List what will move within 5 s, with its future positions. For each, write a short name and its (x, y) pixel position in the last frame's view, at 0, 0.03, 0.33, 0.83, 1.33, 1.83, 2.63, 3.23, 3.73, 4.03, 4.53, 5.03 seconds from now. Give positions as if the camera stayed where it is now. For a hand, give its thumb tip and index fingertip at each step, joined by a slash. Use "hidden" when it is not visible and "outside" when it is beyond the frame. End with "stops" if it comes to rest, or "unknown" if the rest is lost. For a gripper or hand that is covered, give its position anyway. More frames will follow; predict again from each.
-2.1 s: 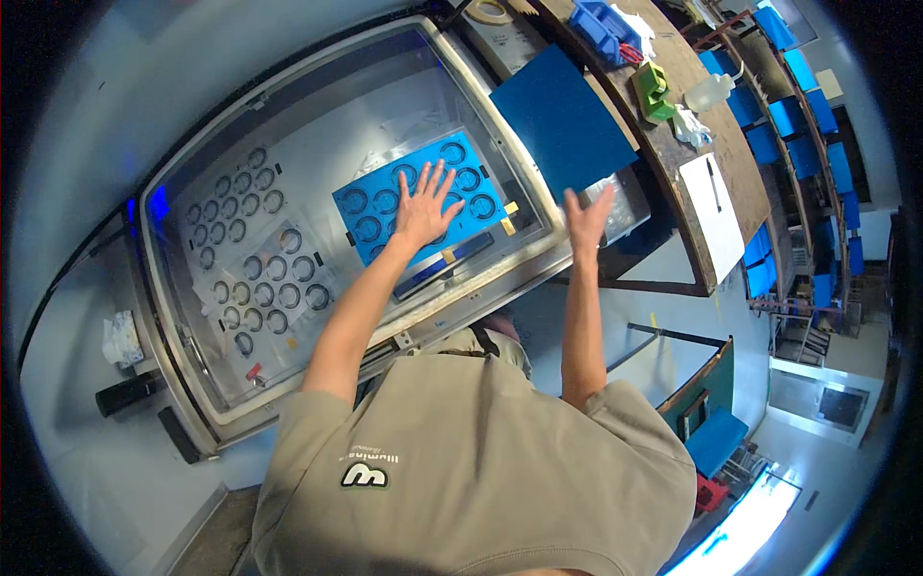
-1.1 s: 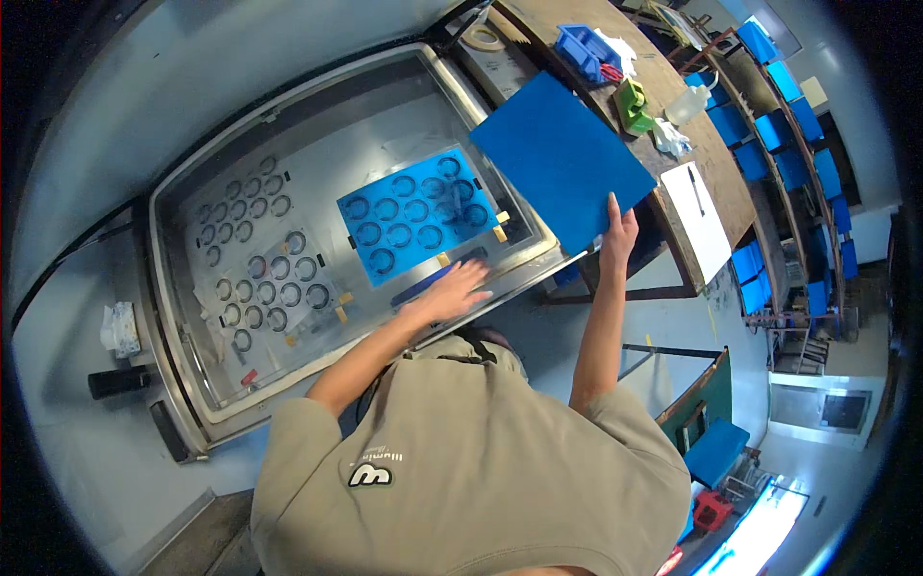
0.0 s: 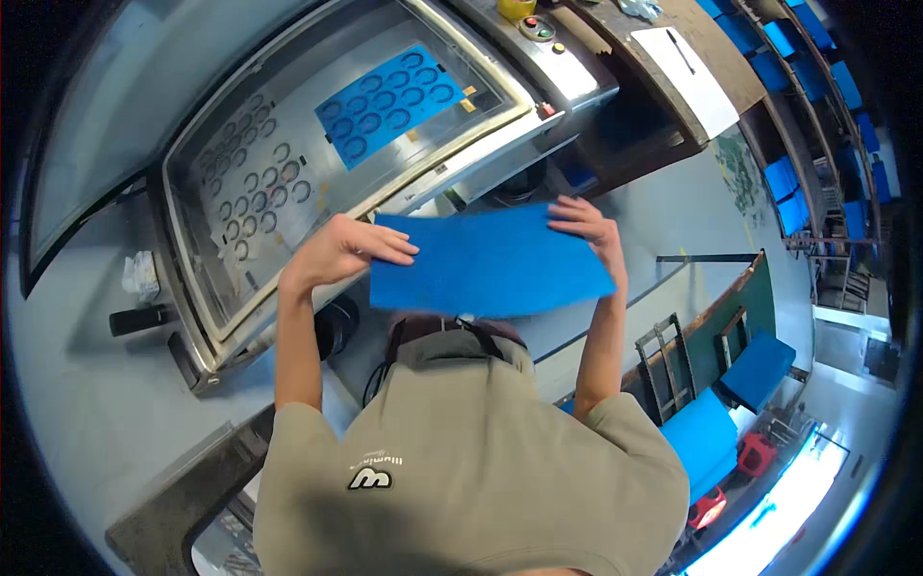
blue rectangular sheet: (487, 262) (485, 262) (456, 270) (320, 227) (249, 207) (259, 202) stops
left hand: (382, 256)/(409, 250) (372, 270)/(405, 267) (347, 281)/(372, 269) (257, 228)/(269, 219) (215, 230)/(225, 220) (220, 223)/(229, 215) (216, 222)/(224, 214) (216, 222)/(224, 214) (221, 219)/(227, 211) (224, 223)/(230, 214) (224, 221)/(223, 239) (239, 159)/(223, 152)
right hand: (562, 239)/(556, 224) (557, 234)/(552, 217) (545, 235)/(536, 217) (422, 230)/(432, 198) (288, 210)/(297, 184) (274, 228)/(305, 198) (281, 224)/(307, 195) (288, 223)/(314, 194) (290, 225)/(313, 192) (282, 231)/(308, 192) (285, 231)/(311, 192) (281, 233)/(302, 193)

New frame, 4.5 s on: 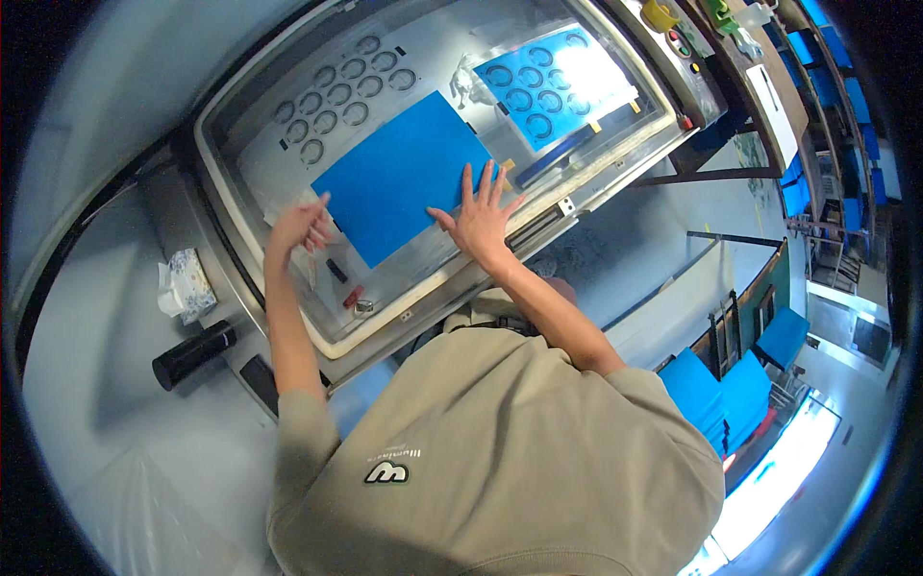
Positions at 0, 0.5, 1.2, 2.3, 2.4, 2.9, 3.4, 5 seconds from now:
clear film with black ring patterns: (340, 96) (335, 95) (398, 172) stops
black-framed transparent machine lid: (130, 72) (130, 72) (130, 72) (130, 72) (130, 72) (130, 72) (130, 72) outside
left hand: (329, 198)/(325, 222) (336, 115)/(300, 107) (431, 142)/(405, 110) (440, 166)/(413, 133) (439, 166)/(413, 134) (438, 164)/(415, 133) (445, 205)/(429, 168) outside
right hand: (432, 212)/(472, 166) (428, 213)/(462, 166) (435, 216)/(467, 167) (452, 240)/(451, 211) (452, 238)/(451, 212) (464, 237)/(467, 214) (526, 238)/(506, 232) (656, 235)/(661, 243)

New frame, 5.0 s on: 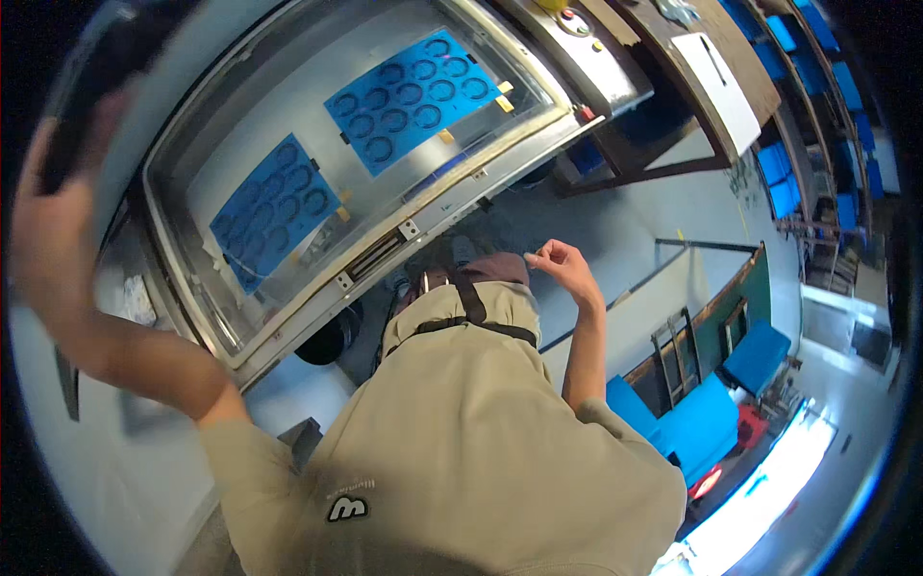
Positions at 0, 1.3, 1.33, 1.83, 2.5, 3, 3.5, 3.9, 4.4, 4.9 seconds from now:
black-framed transparent machine lid: (151, 79) (317, 133) (317, 133) (316, 133) (318, 134) (318, 131) (318, 132) (318, 134) (312, 139) (319, 134)
blue squeegee with black handle: (444, 168) hidden hidden hidden hidden hidden hidden hidden hidden (493, 202)
left hand: (97, 145)/(67, 134) (405, 286)/(399, 286) stops
right hand: (532, 255)/(542, 265) (406, 209)/(400, 197) stops

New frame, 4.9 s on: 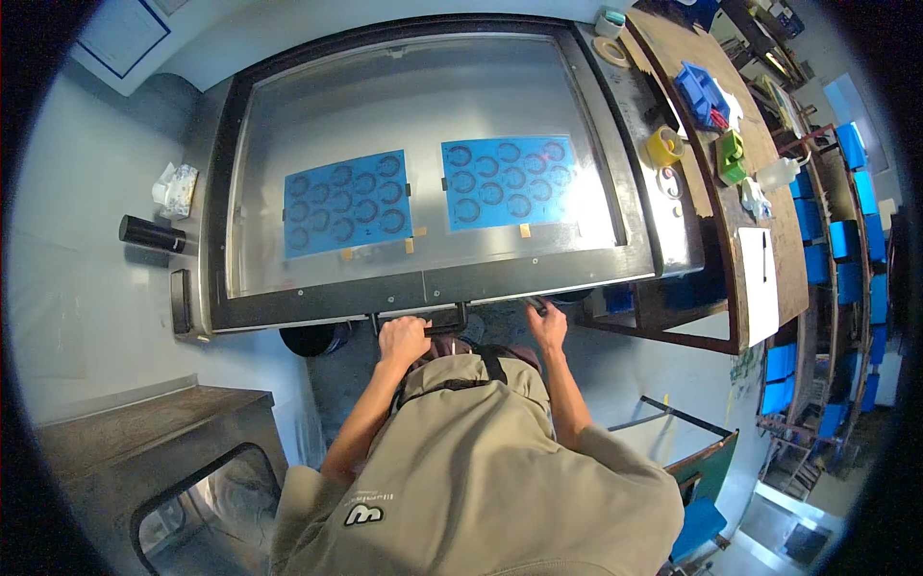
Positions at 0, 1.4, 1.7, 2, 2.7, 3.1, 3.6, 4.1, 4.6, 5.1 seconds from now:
blue squeegee with black handle: (537, 304) (514, 120) (518, 199) (488, 210) (343, 213) (344, 148) (340, 96) (353, 232) (513, 176) (506, 84)
left hand: (426, 331)/(421, 329) (422, 274)/(419, 267) (352, 247)/(347, 232) (304, 239)/(300, 223) (264, 231)/(262, 213) (268, 224)/(266, 206) (265, 224)/(264, 207) (265, 222)/(256, 209) (371, 204)/(347, 184) (378, 199)/(357, 177)
right hand: (530, 303)/(539, 300) (524, 94)/(531, 103) (538, 163)/(541, 174) (498, 163)/(507, 175) (337, 171)/(345, 176) (341, 135)/(356, 140) (337, 84)/(347, 89) (334, 188)/(350, 191) (519, 155)/(529, 172) (510, 66)/(515, 76)

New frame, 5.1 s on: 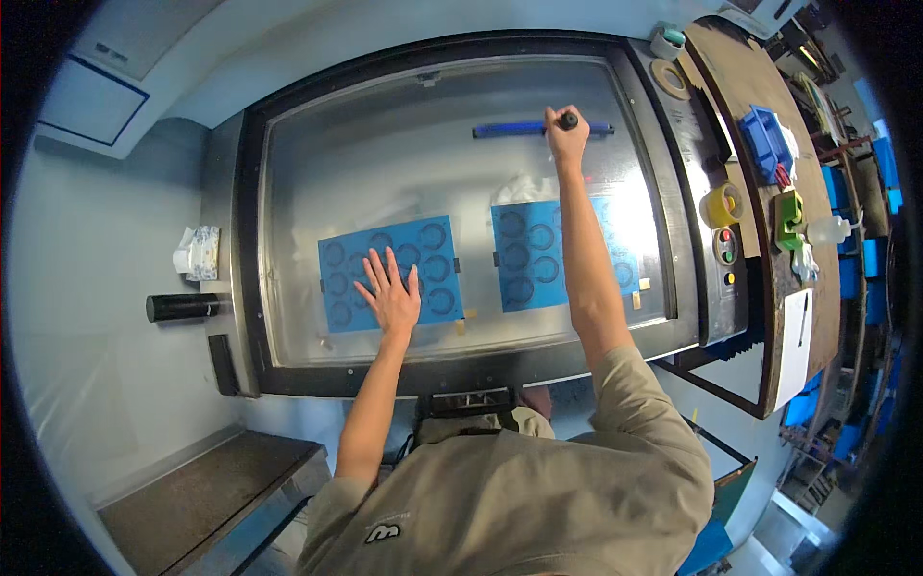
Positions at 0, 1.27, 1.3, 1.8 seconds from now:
blue squeegee with black handle: (545, 128) (388, 328) (396, 314) (557, 218)
left hand: (413, 271)/(388, 249) (304, 266)/(296, 256) (315, 262)/(304, 251) (383, 265)/(359, 244)
right hand: (549, 107)/(555, 117) (374, 291)/(391, 299) (381, 282)/(398, 289) (567, 197)/(577, 212)

